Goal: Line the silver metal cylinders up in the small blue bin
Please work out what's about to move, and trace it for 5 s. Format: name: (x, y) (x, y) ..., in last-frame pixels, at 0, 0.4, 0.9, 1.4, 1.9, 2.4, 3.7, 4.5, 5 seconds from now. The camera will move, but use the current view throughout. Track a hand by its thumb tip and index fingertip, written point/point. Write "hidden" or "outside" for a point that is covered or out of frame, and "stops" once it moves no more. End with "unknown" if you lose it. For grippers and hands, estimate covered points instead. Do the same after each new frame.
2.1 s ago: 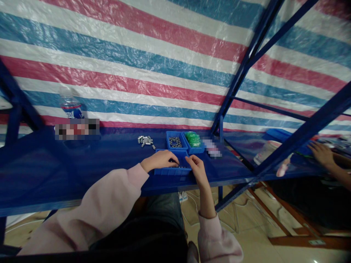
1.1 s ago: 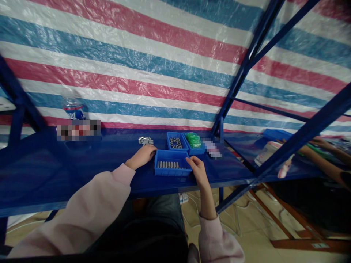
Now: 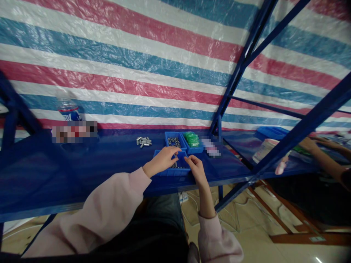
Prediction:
small blue bin: (172, 164) (171, 164) (171, 164) (169, 164) (167, 163) hidden (156, 163) stops
left hand: (178, 158)/(183, 152) (180, 166)/(183, 166) (181, 166)/(183, 166) (179, 165)/(183, 165) (150, 144)/(149, 141) (143, 147)/(146, 145) (169, 164)/(174, 161) (162, 161)/(172, 164) (160, 161)/(168, 166)

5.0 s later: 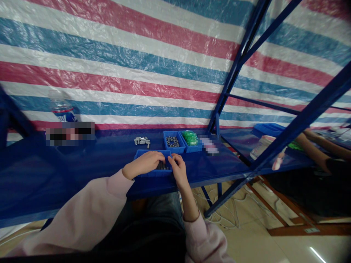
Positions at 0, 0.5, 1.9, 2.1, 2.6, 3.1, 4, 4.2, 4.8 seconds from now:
silver metal cylinder: hidden hidden hidden hidden hidden (135, 145) (165, 161) hidden hidden
left hand: (159, 161)/(167, 165) (158, 162)/(169, 165) (158, 166)/(169, 169) (153, 153)/(163, 153) (138, 149)/(143, 142) (137, 147)/(140, 144) (166, 164)/(170, 162) (167, 165)/(168, 166) (163, 163)/(169, 164)

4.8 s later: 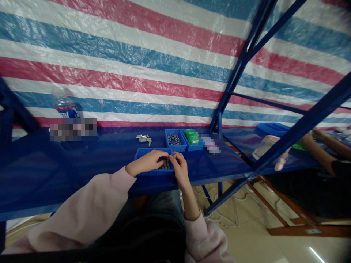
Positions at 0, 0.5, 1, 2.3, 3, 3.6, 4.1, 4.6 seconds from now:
left hand: (165, 161)/(170, 163) (139, 136)/(142, 132) (143, 149)/(147, 144) (143, 144)/(144, 139) (168, 164)/(177, 168) (166, 163)/(175, 167) stops

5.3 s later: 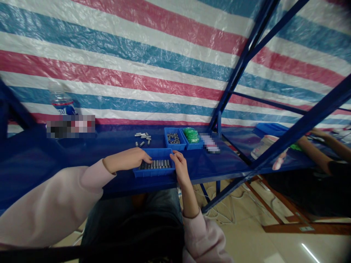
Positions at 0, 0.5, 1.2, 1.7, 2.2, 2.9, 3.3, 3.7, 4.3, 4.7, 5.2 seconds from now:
silver metal cylinder: (137, 144) (137, 144) (137, 144) (137, 145) (137, 146) (143, 153) hidden hidden hidden hidden hidden
left hand: (144, 159)/(157, 164) (147, 162)/(162, 166) (142, 160)/(157, 162) (143, 145)/(152, 141) (139, 148)/(140, 144) (144, 156)/(147, 152) (144, 159)/(145, 160) (146, 157)/(142, 161) (145, 139)/(145, 135) (145, 144)/(146, 140) (141, 146)/(143, 145)

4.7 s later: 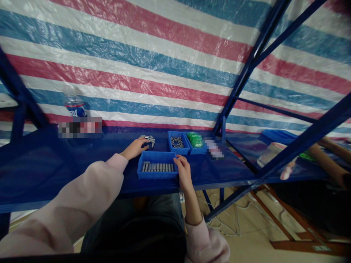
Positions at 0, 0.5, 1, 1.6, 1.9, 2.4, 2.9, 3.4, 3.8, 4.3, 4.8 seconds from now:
silver metal cylinder: hidden (145, 146) (147, 152) (148, 160) stops
left hand: (149, 147)/(151, 143) (145, 148)/(148, 147) (148, 152)/(152, 151) (147, 158)/(150, 161) (148, 158)/(149, 162) (150, 158)/(148, 162) (156, 147)/(157, 146) (148, 146)/(150, 142) (148, 144)/(150, 137) (145, 143)/(147, 143) (145, 144)/(143, 144)

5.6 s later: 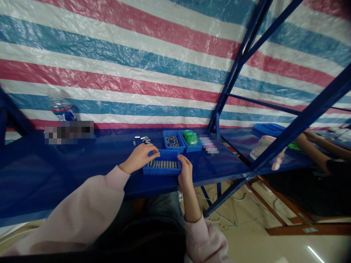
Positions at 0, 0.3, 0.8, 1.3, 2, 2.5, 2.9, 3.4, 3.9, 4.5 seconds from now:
silver metal cylinder: hidden hidden hidden hidden hidden hidden hidden (160, 145) (160, 154) hidden
left hand: (160, 154)/(158, 154) (162, 156)/(162, 155) (161, 159)/(163, 160) (160, 150)/(162, 149) (142, 149)/(143, 147) (140, 148)/(144, 147) (140, 149)/(143, 144) (158, 145)/(162, 141) (160, 153)/(164, 154) (157, 154)/(163, 157)

